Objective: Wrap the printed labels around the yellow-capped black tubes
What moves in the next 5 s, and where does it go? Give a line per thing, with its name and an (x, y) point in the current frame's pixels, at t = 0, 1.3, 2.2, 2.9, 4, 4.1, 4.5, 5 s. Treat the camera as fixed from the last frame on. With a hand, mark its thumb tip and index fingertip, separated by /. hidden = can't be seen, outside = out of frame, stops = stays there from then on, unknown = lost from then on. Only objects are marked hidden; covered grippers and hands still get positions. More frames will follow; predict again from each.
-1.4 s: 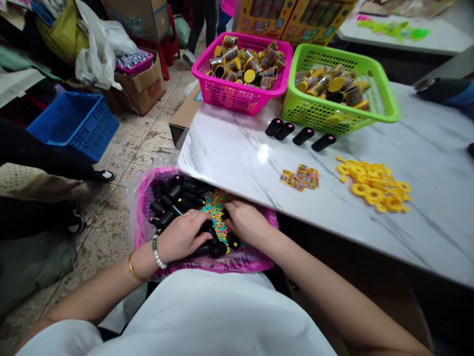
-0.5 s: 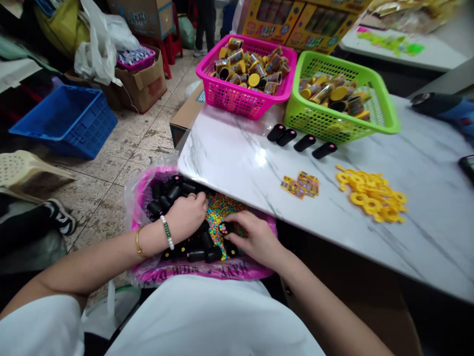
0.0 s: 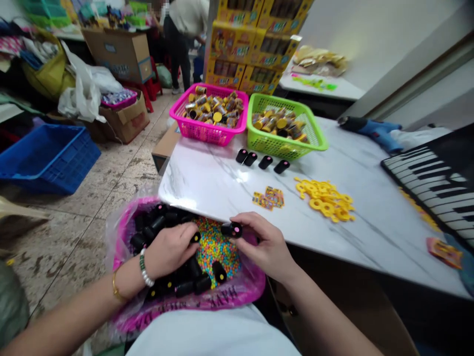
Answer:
black tube with pink dot: (231, 229) (246, 171) stops
black tube with yellow dot: hidden (206, 247) (213, 247) hidden (257, 174) stops
left hand: (196, 244)/(198, 233) (191, 230)/(197, 218) (189, 226)/(192, 216) (188, 225)/(190, 222) (201, 245)/(199, 220) (203, 247)/(201, 223) (199, 258)/(192, 246) (188, 268)/(190, 259)
right hand: (236, 234)/(232, 221) (210, 252)/(200, 244) (214, 255)/(209, 243) (210, 249)/(205, 249) (260, 190)/(263, 173) (242, 212)/(236, 196) (218, 246)/(213, 244) (214, 257)/(210, 242)

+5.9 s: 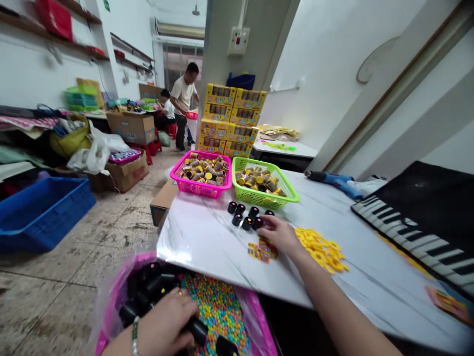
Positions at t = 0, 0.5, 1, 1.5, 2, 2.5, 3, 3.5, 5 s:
black tube with pink dot: hidden hidden (207, 306) (199, 294) (208, 306) (206, 314) (235, 251) (232, 234) (232, 234)

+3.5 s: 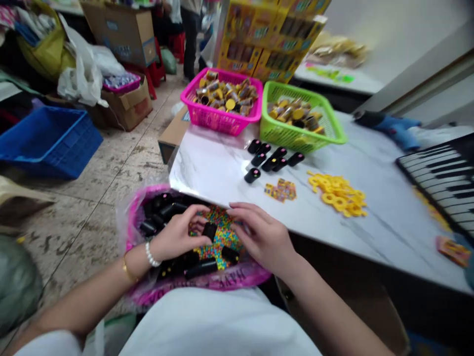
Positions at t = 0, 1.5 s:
left hand: (208, 243)/(208, 216) (202, 231)/(200, 230)
right hand: (237, 221)/(228, 215) (219, 249)/(211, 239)

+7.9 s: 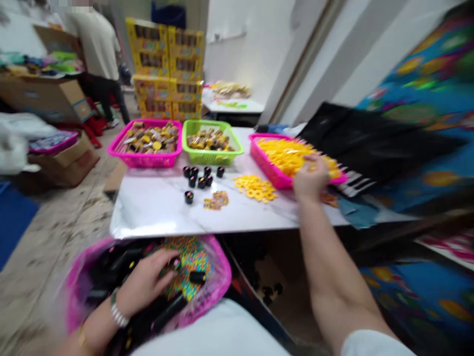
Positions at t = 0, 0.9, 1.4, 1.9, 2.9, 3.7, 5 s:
black tube with pink dot: (193, 181) (193, 181) (193, 181) (193, 181) (193, 181) (194, 171) (193, 175)
black tube with yellow dot: (201, 183) (201, 183) (201, 183) (201, 183) (201, 183) (208, 173) (207, 174)
black tube with pink dot: (209, 181) (209, 181) (209, 181) (209, 181) (209, 181) (215, 172) (215, 172)
black tube with pink dot: (189, 197) (189, 197) (189, 197) (189, 197) (193, 182) (201, 173) (197, 173)
black tube with pink dot: hidden (171, 254) (175, 183) (188, 176) (188, 176) (199, 165) hidden
black tube with pink dot: (187, 171) (187, 171) (187, 171) (187, 171) (187, 171) (193, 164) (195, 166)
black tube with pink dot: (194, 171) (194, 171) (194, 171) (194, 171) (194, 171) (201, 163) (203, 165)
left hand: (171, 269)/(179, 256) (171, 272)/(171, 258) (173, 278)/(174, 273) (189, 210)/(180, 210) (195, 191)/(187, 194) (207, 179)/(189, 161) (176, 261)/(176, 257)
right hand: (310, 164)/(300, 157) (187, 258)/(178, 245) (180, 184)/(180, 180) (217, 182)/(221, 172) (215, 186)/(225, 171) (208, 177)/(226, 159) (211, 204)/(209, 202)

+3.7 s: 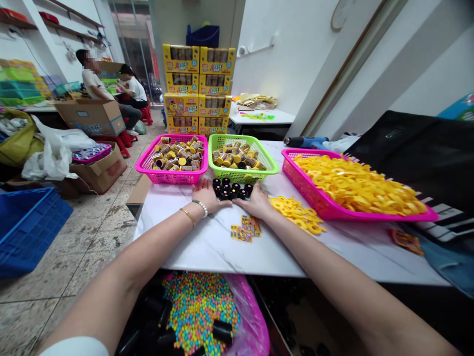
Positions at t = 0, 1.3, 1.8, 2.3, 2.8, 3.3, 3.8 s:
black tube with yellow dot: (223, 331) (223, 331) (223, 331) (211, 332) (206, 328) (206, 311) (220, 255)
black tube with yellow dot: hidden hidden hidden outside outside (192, 352) (183, 324)
left hand: (233, 202)/(213, 179) (198, 316)/(198, 307) (189, 342)/(181, 338) outside/(189, 355) outside outside/(199, 346) (180, 340)/(193, 313)
right hand: (233, 199)/(254, 179) (240, 236)/(237, 233) (218, 321)/(217, 312) (217, 325)/(201, 326) (205, 338)/(196, 328) (208, 320)/(196, 305) (222, 264)/(218, 247)

